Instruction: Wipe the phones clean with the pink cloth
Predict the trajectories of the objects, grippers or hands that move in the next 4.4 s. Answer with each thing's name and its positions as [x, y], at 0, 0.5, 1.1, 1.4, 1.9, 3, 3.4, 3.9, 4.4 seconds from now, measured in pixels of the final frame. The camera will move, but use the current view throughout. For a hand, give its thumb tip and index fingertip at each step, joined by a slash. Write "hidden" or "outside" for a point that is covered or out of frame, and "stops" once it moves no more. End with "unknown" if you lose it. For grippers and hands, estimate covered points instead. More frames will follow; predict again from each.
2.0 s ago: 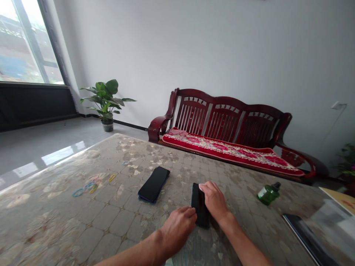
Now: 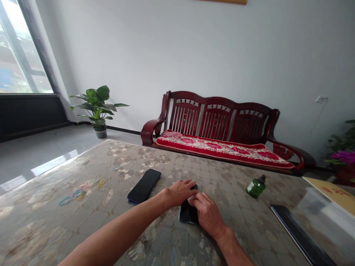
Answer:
small pink cloth: [191, 200] [193, 196] [194, 194] [193, 193] [191, 197] [195, 188] [194, 197] [196, 199] [198, 202]
left hand: [186, 197]/[197, 195] [175, 201]/[183, 187] [185, 235]/[186, 205] [182, 227]/[189, 217] [187, 229]/[190, 220] [187, 229]/[188, 223] stops
right hand: [194, 203]/[188, 203] [197, 199]/[190, 199] [198, 196]/[191, 196] [196, 195]/[190, 196] [195, 199]/[188, 201] [197, 187]/[193, 193] [198, 198]/[192, 202] [200, 199]/[194, 202] [202, 205]/[196, 207]

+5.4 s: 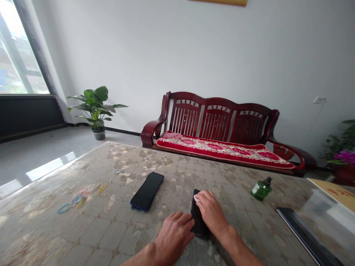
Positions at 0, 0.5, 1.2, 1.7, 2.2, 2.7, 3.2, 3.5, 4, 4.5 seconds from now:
black smartphone: [198, 213] [199, 212] [200, 209] [199, 215] [200, 213] [200, 213] [200, 213] [198, 209] [194, 208] [190, 207]
small pink cloth: [197, 197] [195, 202] [194, 208] [191, 191] [205, 198] [203, 193] [203, 202] [197, 193] [200, 192] [192, 197]
left hand: [192, 235]/[194, 228] [193, 235]/[193, 231] [192, 235]/[192, 231] [192, 236]/[195, 226] [192, 234]/[194, 226] [192, 234]/[194, 227] [190, 233]/[192, 232] [191, 237]/[193, 238] [186, 223]/[193, 223] [178, 219]/[187, 213]
right hand: [200, 200]/[194, 200] [201, 206]/[194, 209] [200, 210]/[195, 216] [188, 192]/[189, 185] [208, 199]/[203, 204] [206, 193]/[201, 201] [204, 203]/[199, 204] [197, 191]/[193, 193] [201, 192]/[196, 194] [190, 198]/[189, 197]

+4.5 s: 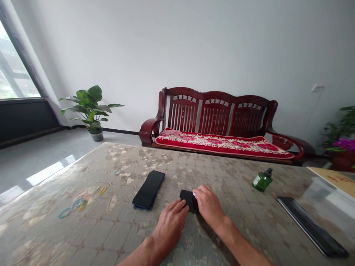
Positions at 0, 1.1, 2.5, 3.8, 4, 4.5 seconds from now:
black smartphone: [193, 202] [199, 210] [195, 197] [201, 208] [201, 208] [203, 211]
small pink cloth: [195, 193] [208, 217] [203, 203] [204, 188] [200, 195] [196, 190]
left hand: [182, 215]/[190, 209] [183, 216]/[187, 210] [186, 207]/[187, 194] [191, 231]/[196, 223] [191, 230]/[198, 223] [195, 234]/[200, 235]
right hand: [192, 194]/[191, 193] [212, 223]/[204, 222] [206, 209]/[197, 208] [207, 189]/[203, 193] [204, 195]/[201, 202] [200, 192]/[196, 199]

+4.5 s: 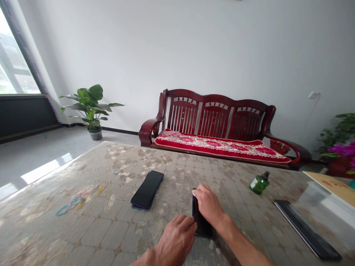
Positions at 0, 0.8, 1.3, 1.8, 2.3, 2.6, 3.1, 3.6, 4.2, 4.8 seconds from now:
small pink cloth: [194, 191] [201, 192] [200, 192] [194, 197] [194, 202] [195, 192] [203, 192] [198, 193] [199, 195] [199, 211]
left hand: [192, 235]/[197, 235] [196, 232]/[196, 231] [197, 232]/[196, 231] [197, 230]/[196, 232] [196, 230]/[195, 232] [197, 230]/[196, 229] [197, 230]/[197, 229] [198, 231]/[197, 228] [196, 231]/[197, 230] [189, 215]/[193, 221]
right hand: [198, 193]/[194, 200] [205, 193]/[200, 197] [203, 193]/[199, 198] [199, 198]/[194, 203] [200, 204]/[193, 210] [199, 193]/[195, 199] [206, 190]/[203, 198] [201, 193]/[197, 197] [203, 198]/[197, 201] [202, 213]/[196, 215]

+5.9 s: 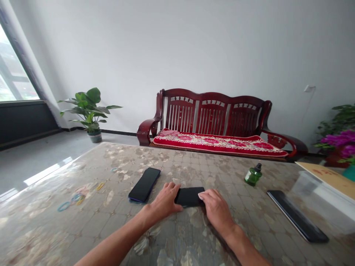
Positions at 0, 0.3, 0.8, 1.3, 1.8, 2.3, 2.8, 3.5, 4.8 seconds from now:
small pink cloth: [201, 195] [195, 199] [183, 196] [183, 191] [191, 190] [195, 191] [197, 197] [194, 192] [190, 178]
left hand: [179, 209]/[181, 188] [176, 211]/[177, 194] [177, 212]/[177, 192] [177, 212]/[177, 194] [177, 212]/[177, 194] [177, 212]/[176, 193] [178, 210]/[175, 193] [184, 213]/[190, 212] [186, 213]/[191, 215]
right hand: [204, 198]/[198, 198] [200, 202]/[192, 203] [188, 198]/[183, 204] [186, 191]/[182, 196] [194, 190]/[188, 193] [198, 191]/[193, 194] [201, 197]/[194, 197] [196, 192]/[192, 196] [193, 180]/[189, 183]

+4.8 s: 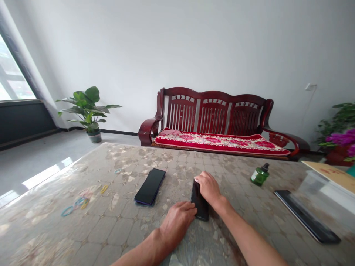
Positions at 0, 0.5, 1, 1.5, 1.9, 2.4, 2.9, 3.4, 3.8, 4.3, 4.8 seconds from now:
black smartphone: [200, 199] [200, 199] [200, 199] [200, 199] [200, 199] [199, 199] [201, 198] [199, 196] [196, 192] [189, 191] [190, 189]
small pink cloth: [196, 179] [205, 181] [205, 183] [204, 182] [203, 191] [200, 195] [199, 179] [201, 177] [205, 174] [193, 183] [196, 180]
left hand: [194, 214]/[199, 217] [193, 216]/[199, 216] [194, 215]/[199, 216] [194, 214]/[199, 214] [193, 213]/[199, 213] [196, 222]/[198, 213] [207, 231]/[200, 210] [204, 220]/[204, 201] [185, 203]/[190, 197] [182, 195]/[185, 194] [182, 193]/[183, 192]
right hand: [199, 180]/[195, 183] [207, 181]/[203, 183] [208, 183]/[203, 186] [206, 181]/[201, 183] [206, 190]/[201, 196] [204, 195]/[197, 199] [201, 179]/[197, 179] [201, 178]/[197, 178] [204, 173]/[202, 172] [197, 188]/[189, 184] [199, 186]/[191, 182]

